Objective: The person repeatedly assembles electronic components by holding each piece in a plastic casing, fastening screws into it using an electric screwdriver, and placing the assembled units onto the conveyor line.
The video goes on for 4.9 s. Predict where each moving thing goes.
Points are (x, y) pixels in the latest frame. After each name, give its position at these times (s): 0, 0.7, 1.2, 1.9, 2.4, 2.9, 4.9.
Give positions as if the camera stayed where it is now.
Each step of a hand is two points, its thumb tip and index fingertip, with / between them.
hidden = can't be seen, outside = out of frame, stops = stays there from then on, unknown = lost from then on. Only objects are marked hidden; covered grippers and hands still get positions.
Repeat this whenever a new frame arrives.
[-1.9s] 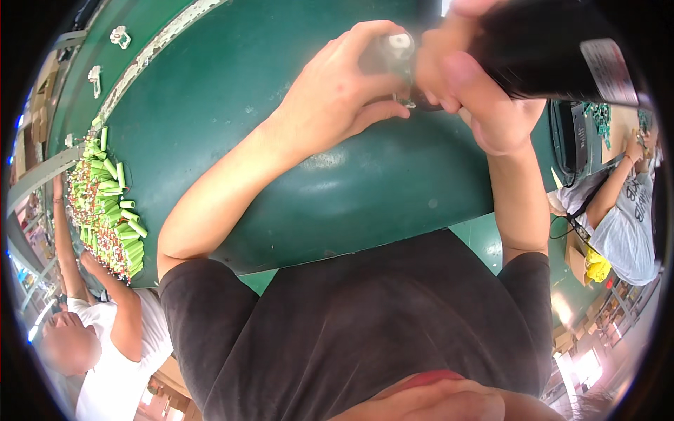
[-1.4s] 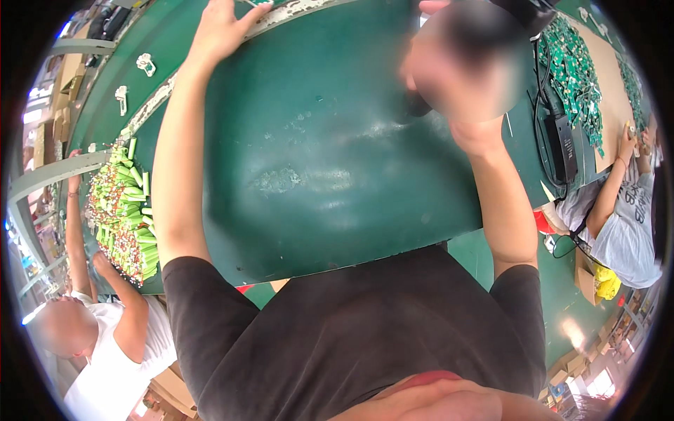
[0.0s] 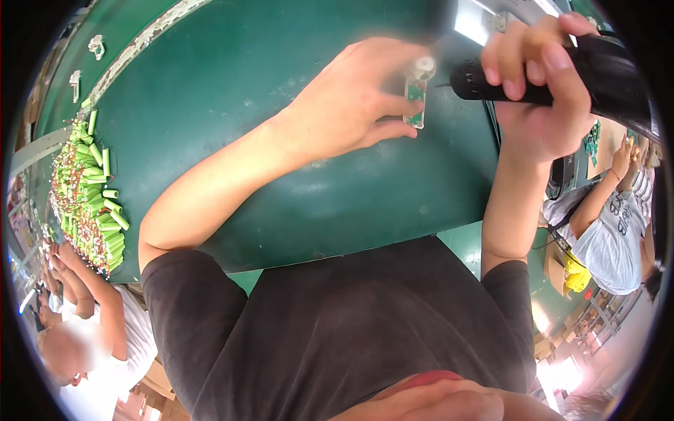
black electric screwdriver: (558, 80) (548, 95) (545, 88) (528, 68) (553, 65) (563, 75) (549, 69)
clear casing with green circuit board: (418, 92) (426, 89) (425, 88) (417, 87) outside outside hidden
left hand: (406, 129)/(414, 108) (406, 127)/(413, 111) (406, 127)/(414, 114) (407, 125)/(408, 115) outside outside outside
right hand: (558, 65)/(563, 10) (567, 35)/(574, 6) (558, 44)/(565, 15) (477, 29)/(510, 20) (479, 58)/(499, 11) (478, 57)/(501, 15) (462, 61)/(492, 5)

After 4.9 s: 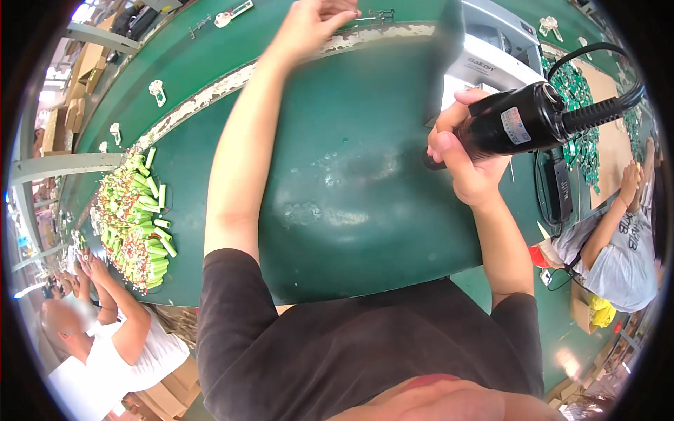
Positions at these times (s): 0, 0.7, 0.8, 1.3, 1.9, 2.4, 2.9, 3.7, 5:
black electric screwdriver: (500, 124) (501, 121) (505, 115) (508, 123) (505, 118) (502, 118) (512, 118) (502, 112) (504, 113)
clear plastic cover piece: (374, 17) (374, 17) (374, 17) (376, 42) (358, 27) (350, 34) hidden hidden hidden
left hand: (353, 14)/(350, 5) (353, 26)/(360, 11) (356, 27)/(361, 14) (375, 44)/(378, 38) (359, 15)/(351, 14) (359, 18)/(355, 27) (349, 17)/outside (339, 16)/outside (314, 3)/outside

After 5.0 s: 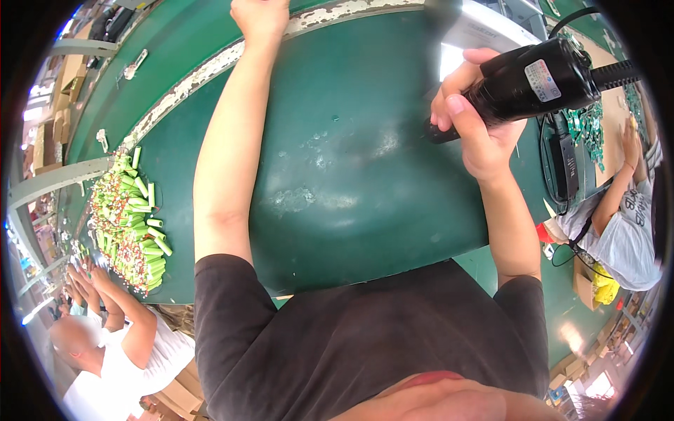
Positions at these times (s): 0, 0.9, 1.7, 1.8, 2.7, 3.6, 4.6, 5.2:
black electric screwdriver: (518, 86) (522, 86) (511, 75) (498, 76) (558, 81) (504, 101) (497, 99) (496, 74)
clear casing with green circuit board: hidden hidden hidden hidden (413, 122) (405, 129) (395, 122) (272, 67)
left hand: outside outside outside outside (404, 161)/(406, 153) (409, 160)/(414, 142) (395, 146)/(397, 129) outside
right hand: (448, 98)/(462, 43) (453, 96)/(467, 39) (517, 120)/(457, 35) (504, 113)/(449, 33) (636, 136)/(596, 34) (558, 116)/(533, 75) (550, 159)/(509, 42) (489, 110)/(458, 47)

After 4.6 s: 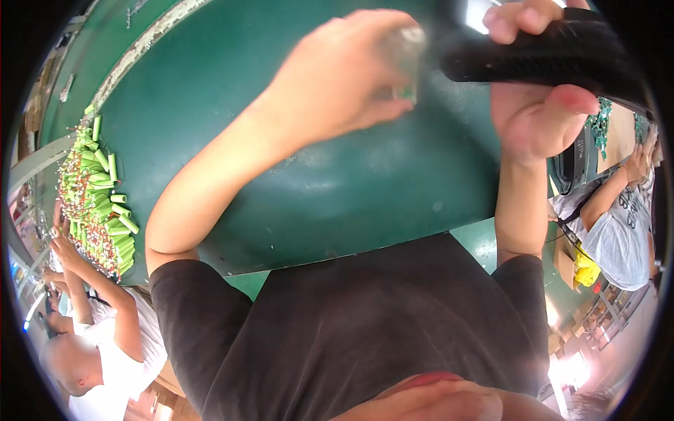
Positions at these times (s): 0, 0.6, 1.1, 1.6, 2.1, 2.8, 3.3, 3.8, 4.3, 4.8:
black electric screwdriver: (548, 58) (545, 30) (622, 78) (564, 71) (526, 58) (519, 62) (542, 48) (563, 41) (631, 121) (590, 91)
clear casing with green circuit board: (406, 63) (216, 21) (108, 43) stops
clear casing with green circuit board: hidden hidden (409, 23) (423, 77) (418, 80) (412, 82) (412, 86) (276, 4) outside outside
clear casing with green circuit board: hidden hidden hidden hidden hidden hidden hidden hidden outside (425, 78)
left hand: (396, 97)/(401, 76) outside (380, 74)/(393, 69) (400, 124)/(415, 94) (400, 124)/(411, 103) (402, 123)/(417, 103) (404, 122)/(412, 101) outside (368, 16)/(380, 7) (409, 134)/(421, 110)
right hand: (603, 145)/(567, 3) (540, 68)/outside unknown

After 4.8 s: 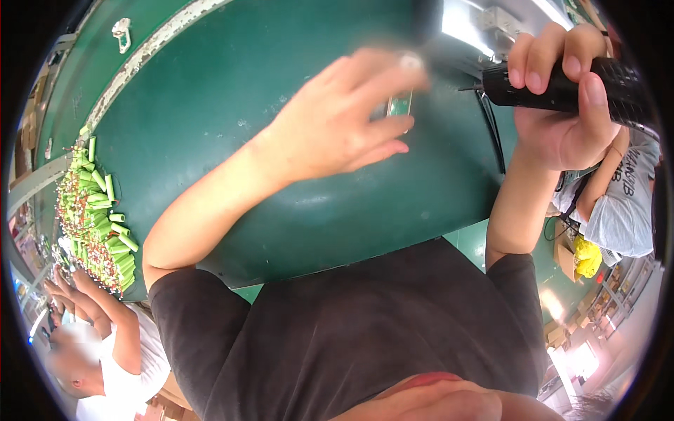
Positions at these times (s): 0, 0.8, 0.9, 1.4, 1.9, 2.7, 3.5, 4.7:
black electric screwdriver: (569, 86) (503, 80) (490, 80) (543, 86) (532, 40) (588, 69) (496, 82) (487, 70)
clear casing with green circuit board: hidden hidden hidden hidden hidden (397, 76) (396, 89) (397, 90)
left hand: (390, 146)/(400, 122) (389, 135)/(396, 119) (391, 136)/(397, 115) (383, 111)/(385, 95) outside (396, 138)/(406, 117) (394, 114)/(399, 91) (391, 129)/(395, 103)
right hand: (600, 102)/(600, 44) (496, 44)/outside (428, 77)/outside (512, 75)/(552, 13) (407, 58)/outside (585, 35)/(596, 27) (511, 62)/(492, 14) (443, 45)/outside

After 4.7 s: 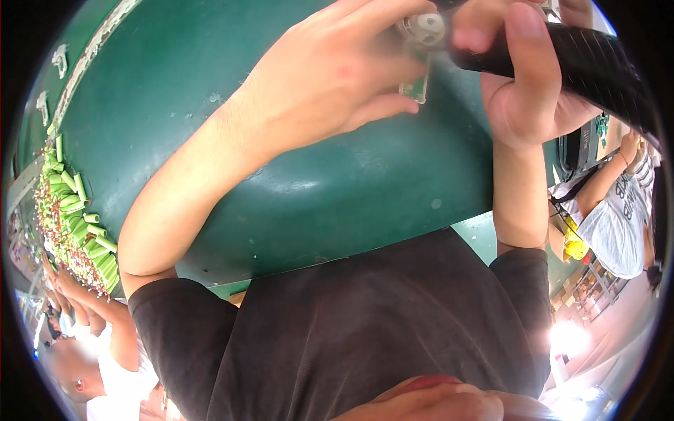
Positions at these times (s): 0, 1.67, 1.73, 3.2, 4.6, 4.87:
black electric screwdriver: (563, 63) (634, 163) (639, 176) hidden (553, 84) (553, 77)
clear casing with green circuit board: hidden hidden hidden outside (428, 67) (430, 68)

